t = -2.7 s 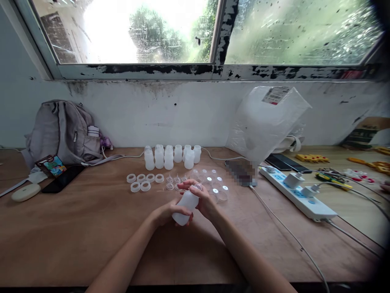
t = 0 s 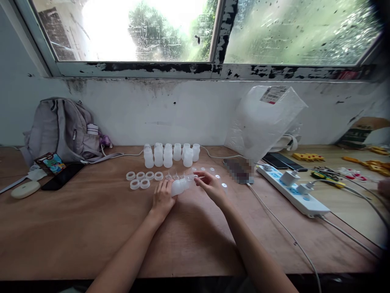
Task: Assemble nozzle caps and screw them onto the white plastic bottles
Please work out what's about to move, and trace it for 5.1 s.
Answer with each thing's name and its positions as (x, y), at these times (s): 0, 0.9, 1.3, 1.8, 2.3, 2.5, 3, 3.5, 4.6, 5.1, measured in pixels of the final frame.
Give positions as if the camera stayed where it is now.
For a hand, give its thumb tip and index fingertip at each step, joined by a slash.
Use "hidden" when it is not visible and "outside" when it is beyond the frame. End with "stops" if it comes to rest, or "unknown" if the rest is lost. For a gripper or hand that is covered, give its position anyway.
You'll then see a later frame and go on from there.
white plastic bottle with nozzle: (179, 187) (178, 187) (178, 188) (182, 195) (182, 198) (182, 198) (182, 198) (176, 187) (178, 157) (178, 158)
clear dome cap: (191, 178) (188, 183) (187, 184) (198, 196) (195, 199) (195, 200) (194, 200) (190, 187) (178, 147) (178, 147)
white screw ring: (144, 184) (144, 184) (144, 184) (144, 184) (144, 184) (144, 184) (144, 184) (144, 184) (144, 184) (155, 188)
left hand: (175, 192)/(174, 181) (175, 193)/(174, 181) (176, 194)/(174, 182) (176, 196)/(182, 187) (174, 199)/(179, 190) (173, 200)/(178, 190) (173, 200)/(178, 190) (177, 190)/(174, 178) (158, 179)/(160, 176) (152, 182)/(156, 177)
right hand: (195, 178)/(193, 174) (192, 183)/(190, 178) (191, 184)/(190, 179) (193, 177)/(187, 187) (190, 180)/(188, 191) (189, 181)/(187, 191) (189, 181)/(187, 191) (187, 183)/(187, 183) (178, 149)/(176, 144) (179, 150)/(177, 143)

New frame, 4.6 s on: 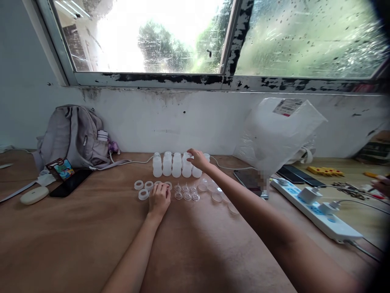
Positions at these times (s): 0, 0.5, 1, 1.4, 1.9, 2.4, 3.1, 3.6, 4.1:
white screw ring: (154, 194) (165, 199) (178, 205) (190, 211) (180, 205) (193, 206) (194, 209) (191, 202) (191, 200)
clear silicone nozzle: (196, 196) (196, 196) (196, 196) (197, 198) (191, 209) (193, 205) (193, 207) (190, 200) (190, 199)
left hand: (168, 190)/(170, 187) (161, 193)/(165, 188) (169, 198)/(174, 194) (189, 216)/(199, 212) (183, 207)/(181, 199) (193, 211)/(196, 198) (196, 215)/(196, 202) (187, 195)/(189, 198) (187, 196)/(187, 194)
right hand: (188, 159)/(186, 153) (189, 160)/(187, 152) (199, 196)/(196, 191) (199, 198)/(197, 195) (193, 210)/(194, 207) (204, 204)/(196, 199) (205, 203)/(197, 199) (200, 203)/(194, 198) (195, 199)/(194, 199)

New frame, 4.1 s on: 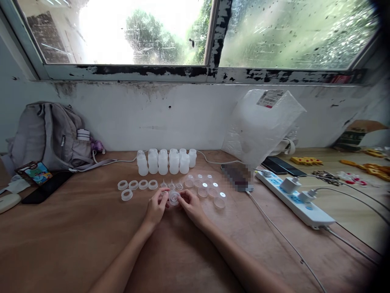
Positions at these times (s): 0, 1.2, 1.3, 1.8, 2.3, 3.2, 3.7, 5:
white plastic bottle: (184, 164) (184, 164) (184, 164) (184, 164) (184, 164) (184, 164) (184, 164) (184, 176)
white screw ring: (173, 198) (173, 202) (173, 202) (173, 201) (173, 198) (170, 199) (172, 201) (160, 196)
clear silicone nozzle: (173, 196) (172, 198) (172, 198) (173, 197) (173, 196) (171, 198) (172, 200) (159, 196)
left hand: (169, 194)/(171, 191) (173, 199)/(174, 199) (173, 199)/(174, 200) (172, 199)/(174, 199) (173, 200)/(174, 196) (167, 203)/(171, 198) (178, 204)/(174, 197) (166, 197)/(164, 190)
right hand: (178, 196)/(177, 197) (177, 198)/(174, 198) (176, 198)/(174, 199) (176, 198)/(174, 198) (177, 201)/(176, 196) (179, 192)/(175, 188) (178, 194)/(177, 197) (190, 170)/(191, 170)

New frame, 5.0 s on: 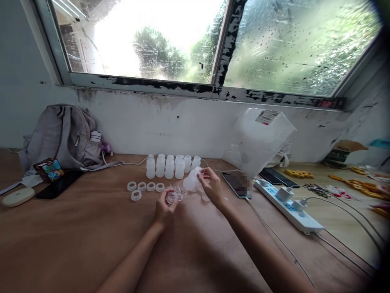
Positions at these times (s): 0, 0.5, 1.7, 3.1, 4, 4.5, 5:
white plastic bottle: (192, 180) (186, 205) (187, 202) (188, 212) (188, 210) (188, 212) (189, 223)
white screw ring: (171, 197) (173, 192) (177, 198) (179, 198) (180, 197) (180, 198) (178, 206)
clear silicone nozzle: (171, 196) (173, 191) (174, 196) (176, 193) (177, 192) (177, 191) (174, 199)
left hand: (177, 198)/(174, 191) (175, 192)/(174, 188) (178, 192)/(177, 196) (175, 193)/(177, 190) (177, 192)/(179, 191) (180, 193)/(184, 188) (184, 207)/(186, 203)
right hand: (199, 174)/(200, 174) (186, 210)/(189, 192) (191, 208)/(186, 193) (183, 212)/(182, 208) (184, 209)/(183, 209) (185, 210)/(182, 208) (184, 226)/(177, 223)

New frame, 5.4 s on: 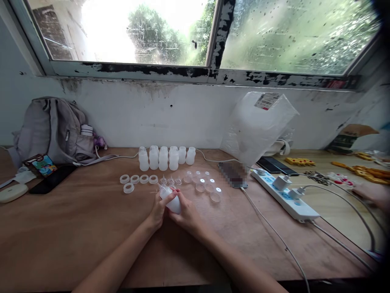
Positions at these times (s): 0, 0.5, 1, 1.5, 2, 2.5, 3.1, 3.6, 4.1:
white plastic bottle: (172, 202) (175, 213) (175, 198) (172, 213) (173, 212) (173, 197) (167, 208) (167, 206) (172, 204)
clear dome cap: (215, 195) (215, 195) (215, 195) (215, 195) (215, 195) (215, 195) (214, 194) (191, 194) (195, 185)
white screw ring: (165, 194) (166, 197) (169, 188) (165, 197) (166, 193) (174, 180) (167, 190) (166, 189) (177, 189)
clear silicone nozzle: (161, 188) (162, 191) (166, 182) (161, 190) (163, 187) (175, 174) (167, 183) (165, 182) (180, 183)
left hand: (175, 192)/(177, 191) (172, 197)/(172, 196) (174, 189)/(178, 187) (172, 199)/(172, 197) (171, 191)/(176, 187) (170, 185)/(179, 189) (168, 184)/(174, 185) (174, 191)/(170, 189) (180, 196)/(174, 186)
right hand: (171, 211)/(171, 192) (170, 219)/(167, 210) (170, 207)/(172, 193) (165, 220)/(163, 208) (167, 211)/(165, 210) (179, 189)/(173, 199) (212, 184)/(211, 179) (189, 189)/(189, 187) (195, 181)/(198, 179)

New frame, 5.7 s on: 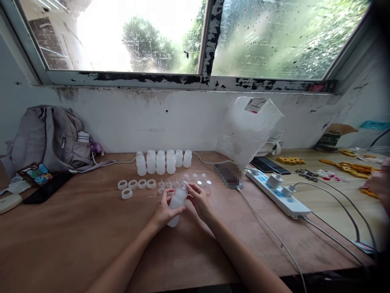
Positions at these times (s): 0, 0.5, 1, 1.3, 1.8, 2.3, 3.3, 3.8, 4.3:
white plastic bottle: (176, 209) (177, 206) (177, 208) (176, 209) (175, 207) (172, 202) (168, 210) stops
clear dome cap: (184, 189) (184, 187) (187, 188) (187, 187) (184, 189) (186, 192) (188, 208) stops
white screw ring: (181, 195) (181, 192) (184, 194) (183, 193) (181, 194) (180, 195) (181, 209) stops
clear silicone nozzle: (183, 188) (184, 187) (187, 187) (186, 188) (184, 189) (185, 192) (187, 208) stops
left hand: (184, 209)/(176, 192) (185, 207)/(178, 196) (182, 202)/(180, 195) (183, 202)/(182, 197) (182, 203)/(178, 195) (179, 205)/(175, 193) (167, 192)/(171, 194) (166, 192)/(171, 196) (168, 193)/(172, 199)
right hand: (188, 186)/(186, 186) (183, 189)/(185, 188) (191, 187)/(188, 183) (189, 189)/(189, 184) (187, 189)/(188, 184) (184, 191)/(186, 186) (183, 194)/(180, 201) (181, 197)/(180, 204) (181, 195)/(181, 205)

